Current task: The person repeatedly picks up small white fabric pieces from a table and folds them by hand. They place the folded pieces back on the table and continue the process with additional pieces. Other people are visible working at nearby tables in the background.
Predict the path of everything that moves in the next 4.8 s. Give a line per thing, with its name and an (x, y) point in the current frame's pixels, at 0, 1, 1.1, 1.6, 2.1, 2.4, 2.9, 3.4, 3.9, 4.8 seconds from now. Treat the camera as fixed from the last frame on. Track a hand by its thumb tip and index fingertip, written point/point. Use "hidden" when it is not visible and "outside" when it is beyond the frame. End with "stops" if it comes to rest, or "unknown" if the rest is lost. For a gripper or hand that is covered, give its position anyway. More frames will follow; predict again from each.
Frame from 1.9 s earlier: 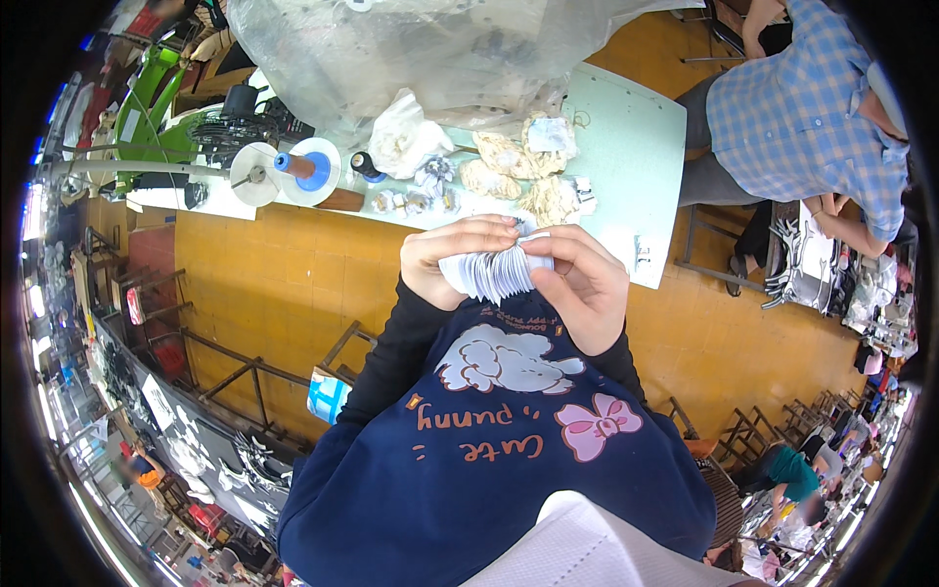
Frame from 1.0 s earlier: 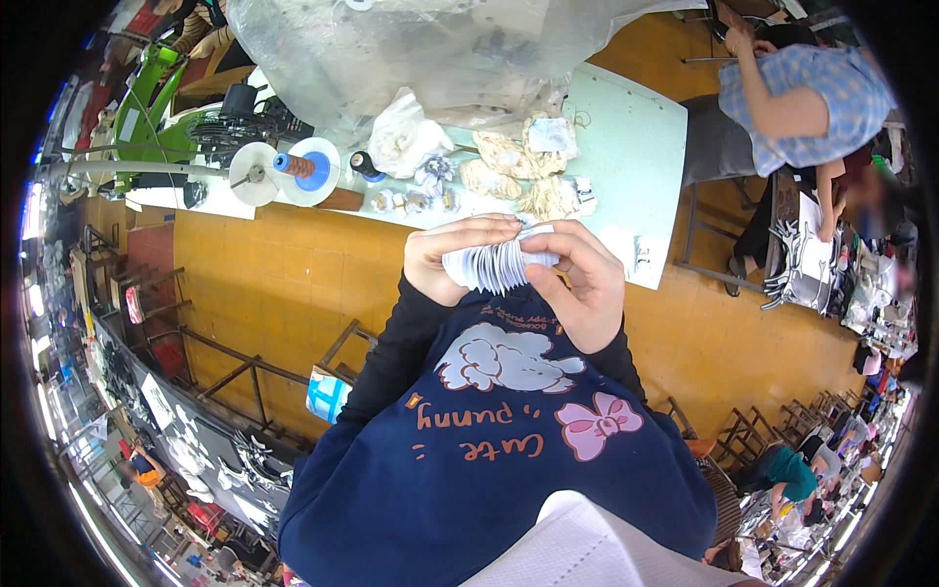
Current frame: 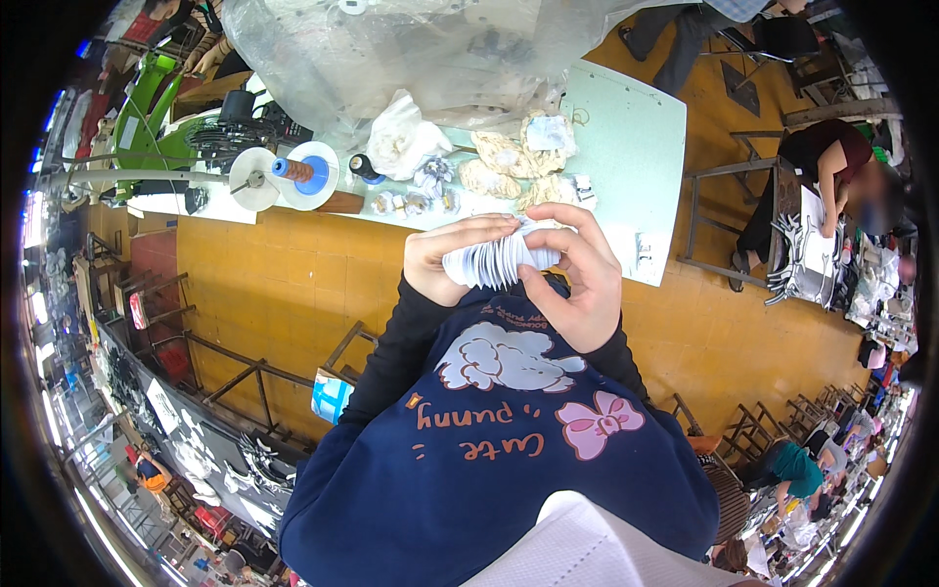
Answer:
large bundle of white fabric labels: (497, 260) (493, 289) (492, 274) (497, 245) (499, 245) (499, 246) (502, 242) (502, 243) (500, 247) (510, 243)
left hand: (504, 264)/(509, 227) (499, 282)/(490, 276) (500, 275)/(495, 252) (503, 265)/(500, 234) (498, 267)/(498, 233) (500, 268)/(494, 230) (505, 259)/(500, 226) (513, 259)/(507, 228) (504, 256)/(507, 223) (513, 247)/(519, 208)
right hand: (525, 272)/(528, 247) (521, 294)/(525, 278) (524, 283)/(525, 270) (521, 266)/(525, 244) (519, 270)/(522, 247) (526, 264)/(525, 249) (531, 254)/(532, 238) (536, 247)/(534, 230) (532, 255)/(534, 240) (531, 247)/(532, 230)

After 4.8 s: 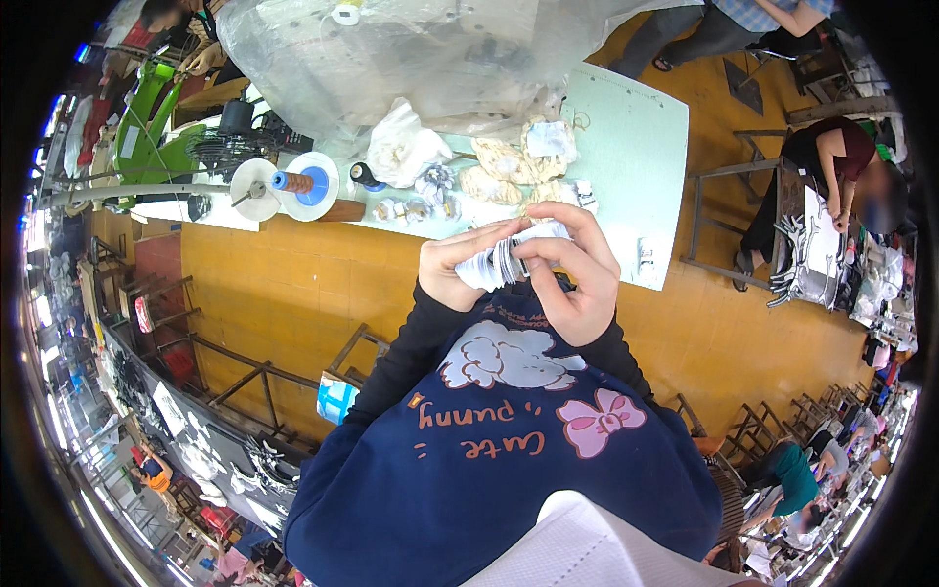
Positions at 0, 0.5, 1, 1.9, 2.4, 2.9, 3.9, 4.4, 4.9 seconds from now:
left hand: (511, 262)/(516, 224) (509, 261)/(511, 218) (513, 264)/(513, 218) (512, 271)/(509, 215) (509, 268)/(510, 214) (514, 263)/(514, 203) (515, 270)/(510, 204) stops
right hand: (527, 265)/(528, 248) (527, 264)/(514, 252) (521, 260)/(525, 246) (521, 272)/(522, 257) (513, 281)/(515, 259) (527, 262)/(527, 248) (517, 262)/(517, 253) (515, 270)/(509, 253) (514, 271)/(509, 257)

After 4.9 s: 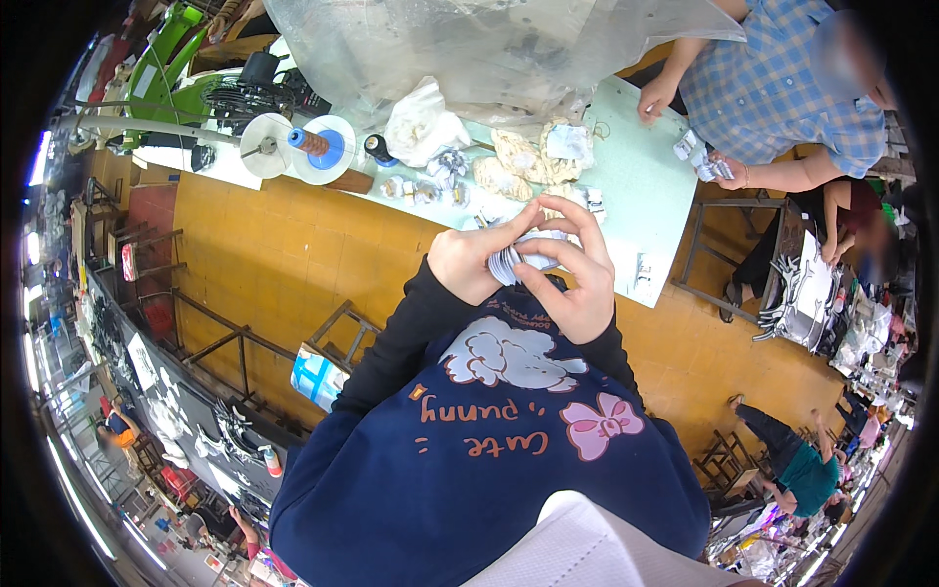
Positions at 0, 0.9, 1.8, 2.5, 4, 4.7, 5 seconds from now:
large bundle of white fabric labels: (519, 258) (519, 263) (515, 268) (508, 241) (484, 221) (590, 231) (583, 231)
small stack of white fabric labels: (594, 198) (594, 198) (594, 198) (594, 198) (604, 196) (584, 192) (578, 188)
left hand: (516, 264)/(530, 202) (512, 271)/(523, 211) (509, 270)/(523, 215) (518, 259)/(511, 199) (460, 236)/(462, 215) (576, 231)/(598, 206) (568, 209)/(579, 203)
right hand: (529, 264)/(527, 248) (525, 272)/(524, 252) (516, 274)/(518, 258) (552, 260)/(537, 240) (600, 198)/(612, 200) (618, 221)/(606, 202) (597, 239)/(605, 206)

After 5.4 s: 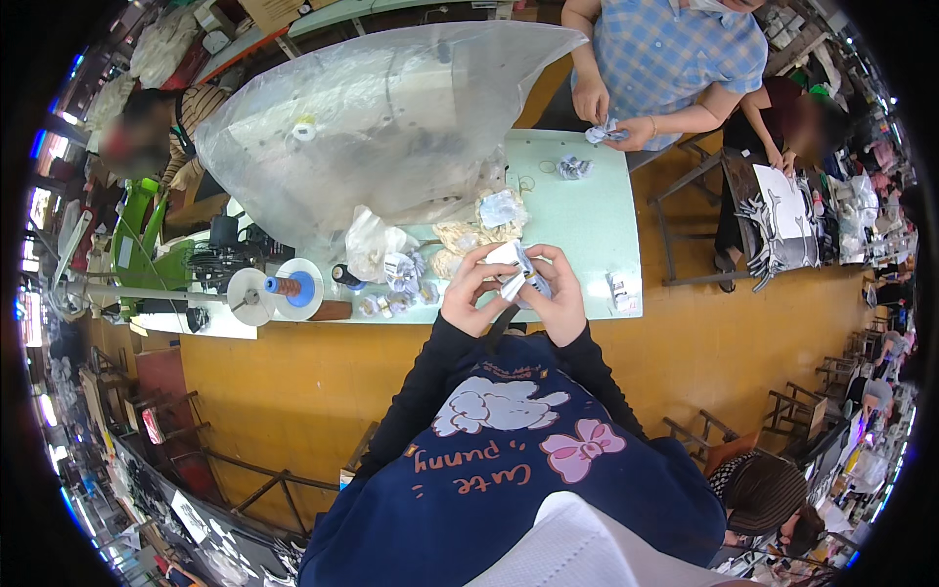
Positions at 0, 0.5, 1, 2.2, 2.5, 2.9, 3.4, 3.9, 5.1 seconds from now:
large bundle of white fabric labels: (524, 277) (506, 273) (479, 287) (494, 280) (484, 288) (485, 274) (485, 278) (455, 267) (485, 292)
small stack of white fabric labels: (503, 255) (480, 269) hidden hidden hidden hidden hidden hidden hidden
left hand: (513, 303)/(511, 266) (486, 280)/(486, 266) (469, 288)/(481, 259) (480, 274)/(492, 274) (476, 277)/(491, 271) (495, 308)/(475, 247) (484, 312)/(455, 236) (461, 276)/(428, 245) (480, 301)/(486, 279)
right hand: (517, 286)/(525, 253) (499, 293)/(509, 253) (501, 302)/(505, 266) (500, 295)/(501, 276) (499, 296)/(494, 287) (501, 294)/(503, 286) (503, 303)/(508, 298) (536, 298)/(535, 296) (490, 279)/(489, 244)

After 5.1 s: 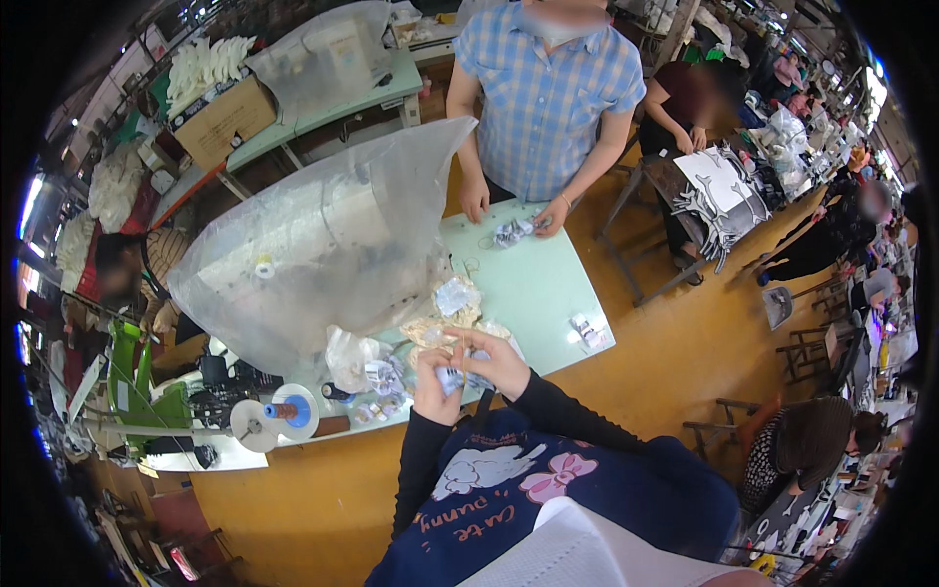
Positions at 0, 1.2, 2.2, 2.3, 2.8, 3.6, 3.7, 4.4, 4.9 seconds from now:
large bundle of white fabric labels: (456, 373) (486, 358) (479, 305) (463, 320) (434, 337) (422, 344) stops
left hand: (455, 382)/(452, 361) (506, 387)/(474, 351) (492, 323)/(480, 301) (471, 335)/(464, 317) (446, 346)/(444, 336) (438, 357)/(426, 337) (444, 355)/(431, 335) (442, 357)/(434, 341) (438, 363)/(431, 343)
right hand: (456, 361)/(447, 331) (487, 366)/(484, 337) (501, 308)/(501, 294) (482, 318)/(485, 309) (448, 333)/(453, 333) (442, 340)/(439, 321) (438, 342)/(434, 324) (444, 341)/(433, 319) (438, 345)/(431, 317)

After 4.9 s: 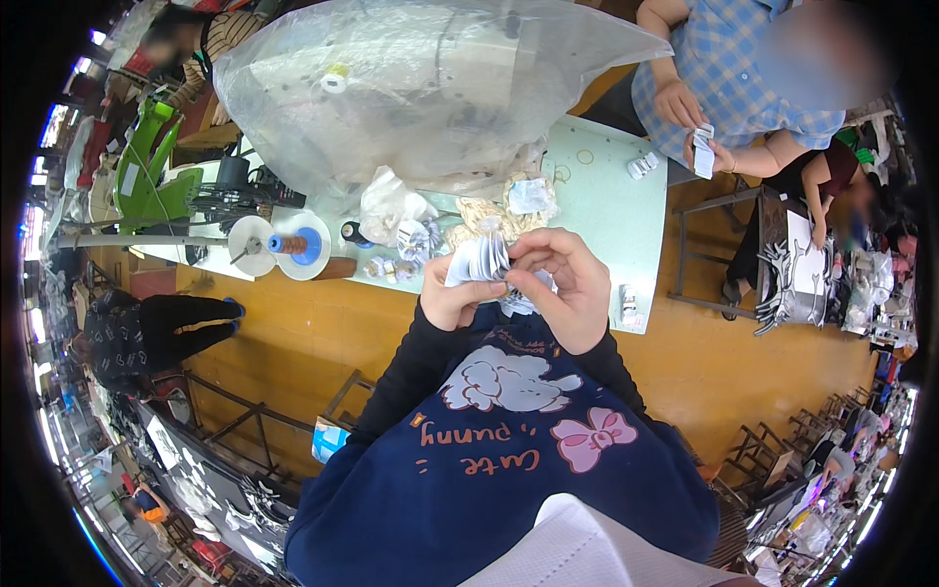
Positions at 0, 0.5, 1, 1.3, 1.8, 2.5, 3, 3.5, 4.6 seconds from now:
large bundle of white fabric labels: (489, 264) (493, 259) (491, 258) (491, 259) (491, 262) (491, 267) (494, 272) (494, 276) (500, 284)
left hand: (496, 288)/(498, 260) (496, 280)/(500, 261) (495, 280)/(499, 261) (500, 277)/(501, 262) (502, 276)/(500, 266) (504, 282)/(501, 277) (511, 289)/(503, 285) (514, 291)/(501, 287) (516, 308)/(503, 289)
right hand: (511, 276)/(522, 241) (518, 269)/(516, 250) (517, 260)/(517, 249) (515, 266)/(514, 250) (519, 262)/(515, 253) (521, 266)/(515, 257) (523, 269)/(518, 257) (532, 270)/(521, 261) (528, 285)/(523, 274)

